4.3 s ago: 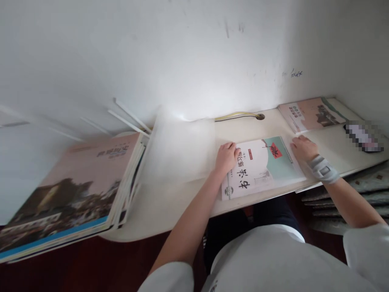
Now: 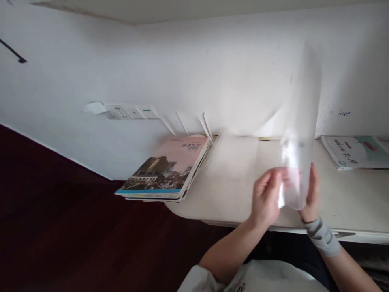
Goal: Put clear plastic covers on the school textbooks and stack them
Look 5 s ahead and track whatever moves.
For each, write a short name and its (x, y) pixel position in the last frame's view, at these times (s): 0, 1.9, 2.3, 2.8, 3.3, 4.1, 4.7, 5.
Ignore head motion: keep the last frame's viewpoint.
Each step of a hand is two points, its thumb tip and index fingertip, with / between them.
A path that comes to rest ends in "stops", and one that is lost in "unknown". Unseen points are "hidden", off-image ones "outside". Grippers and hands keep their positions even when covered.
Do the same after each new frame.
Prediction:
clear plastic book cover: (300, 138) (301, 181) (303, 183) stops
pink world history textbook: (167, 165) (213, 125) (260, 176) (254, 179) (256, 178) stops
left hand: (277, 174)/(287, 175) (203, 173)/(204, 172) (238, 188)/(239, 187) (231, 192)/(232, 186) (234, 192)/(233, 187) (228, 191)/(229, 186) (227, 193)/(228, 188) (224, 201)/(226, 197)
right hand: (295, 187)/(303, 168) (305, 219)/(304, 203) (305, 218)/(304, 202) (306, 218)/(303, 202) (306, 217)/(303, 202) (280, 215)/(277, 204) (283, 216)/(277, 203) (283, 217)/(278, 204)

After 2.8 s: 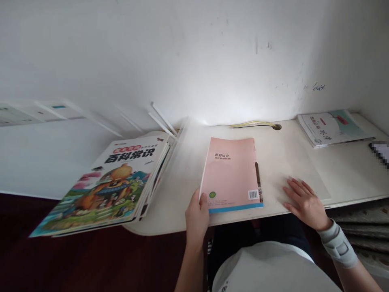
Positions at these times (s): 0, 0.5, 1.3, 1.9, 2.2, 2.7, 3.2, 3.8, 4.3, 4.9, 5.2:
clear plastic book cover: (281, 170) (281, 170) (281, 170) (281, 170) (281, 170) (281, 170) (281, 170) (290, 165) (291, 165) (293, 165) (294, 164)
pink world history textbook: (232, 173) (234, 172) (234, 172) (234, 172) (235, 173) (235, 173) (234, 174) (243, 172) (245, 171) (250, 172) (250, 171)
left hand: (204, 195)/(206, 187) (209, 194)/(207, 188) (199, 196)/(201, 188) (198, 199)/(200, 191) (197, 206)/(201, 201) (200, 211)/(203, 204) (264, 187)/(268, 172) (294, 195)/(292, 181) (303, 198)/(298, 181) (299, 197)/(302, 175) (271, 200)/(282, 188)
right hand: (287, 204)/(284, 189) (287, 203)/(284, 189) (261, 208)/(257, 197) (264, 208)/(258, 196) (265, 209)/(258, 196) (265, 209)/(259, 196) (281, 195)/(277, 183) (301, 187)/(298, 177) (306, 187)/(302, 174) (301, 189)/(297, 178) (301, 189)/(297, 180)

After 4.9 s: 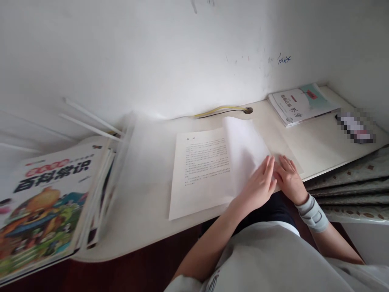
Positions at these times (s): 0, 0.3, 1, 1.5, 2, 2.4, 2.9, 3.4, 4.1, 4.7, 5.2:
pink world history textbook: (219, 165) (221, 164) (222, 165) (222, 166) (225, 166) (226, 165) (226, 166) (229, 165) (234, 163) (235, 163) (238, 162)
left hand: (273, 181)/(274, 159) (245, 190)/(255, 176) (251, 185)/(261, 178) (251, 188)/(260, 182) (252, 187)/(259, 181) (253, 184)/(261, 178) (254, 183)/(263, 173) (258, 183)/(268, 174) (270, 180)/(278, 171) (261, 180)/(269, 169) (282, 191)/(279, 168)
right hand: (276, 172)/(272, 162) (276, 172)/(273, 163) (276, 171)/(274, 160) (275, 170)/(273, 160) (258, 147)/(258, 136) (261, 144)/(264, 131) (275, 151)/(278, 139) (275, 151)/(278, 140) (276, 150)/(278, 139) (276, 150)/(279, 139) (276, 153)/(279, 140)

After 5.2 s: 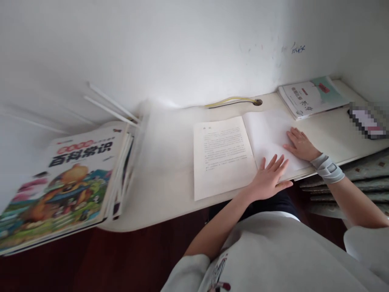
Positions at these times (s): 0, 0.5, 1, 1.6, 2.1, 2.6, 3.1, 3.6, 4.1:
clear plastic book cover: (274, 143) (272, 143) (272, 143) (273, 144) (268, 150) (271, 149) (269, 150) (269, 149) (245, 153)
pink world history textbook: (247, 151) (247, 152) (239, 147) (281, 141) (274, 146) (277, 146) (273, 147) stops
left hand: (289, 181)/(287, 159) (189, 167)/(184, 160) (205, 142)/(201, 149) (206, 148)/(202, 153) (243, 166)/(239, 153) (259, 167)/(248, 152) (251, 164)/(247, 153) stops
right hand: (284, 146)/(287, 133) (247, 175)/(247, 157) (245, 172)/(240, 151) (303, 136)/(293, 130) (294, 144)/(291, 137) (299, 141)/(299, 132) (297, 142)/(296, 140) (298, 143)/(296, 140) (297, 142)/(294, 137)

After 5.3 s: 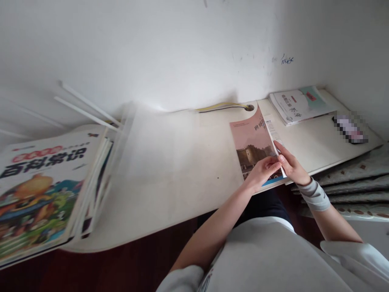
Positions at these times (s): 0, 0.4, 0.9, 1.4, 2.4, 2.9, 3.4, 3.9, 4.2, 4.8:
clear plastic book cover: (238, 158) (238, 158) (238, 158) (238, 158) (238, 158) (238, 158) (238, 158) (214, 155) (213, 156) (210, 160)
pink world history textbook: (257, 149) (257, 150) (258, 150) (246, 152) (243, 149) (251, 146) (262, 148) (253, 152) (251, 152) (247, 154)
left hand: (282, 164)/(282, 165) (282, 165)/(283, 167) (282, 166)/(278, 169) (216, 180)/(217, 187) (244, 171)/(246, 164) (257, 166)/(257, 165) (261, 170)/(259, 175) (226, 182)/(227, 188) (225, 183)/(222, 179) (211, 188)/(198, 171)
right hand: (278, 157)/(274, 141) (282, 155)/(275, 141) (289, 151)/(282, 139) (238, 157)/(236, 131) (243, 188)/(243, 149) (256, 184)/(257, 145) (271, 163)/(280, 128) (268, 148)/(266, 130) (236, 181)/(232, 157) (222, 192)/(219, 173)

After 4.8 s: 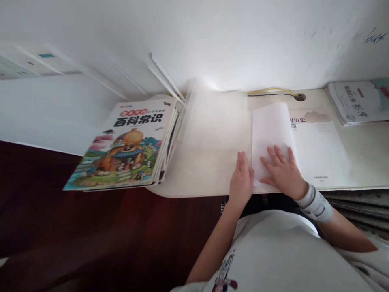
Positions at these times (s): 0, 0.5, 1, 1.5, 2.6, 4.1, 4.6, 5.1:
clear plastic book cover: (257, 144) (257, 146) (256, 146) (262, 146) (261, 146) (261, 148) (264, 149) (268, 149)
left hand: (252, 170)/(244, 152) (249, 167)/(240, 150) (251, 170)/(254, 159) (256, 173)/(257, 163) (257, 164)/(252, 147) (250, 165)/(255, 161) (251, 164)/(255, 159) (254, 163)/(258, 160)
right hand: (262, 177)/(261, 158) (258, 181)/(258, 161) (260, 173)/(256, 158) (258, 126)/(255, 117) (250, 132)/(247, 118) (249, 127)/(247, 118) (276, 190)/(265, 187) (285, 138)/(282, 122)

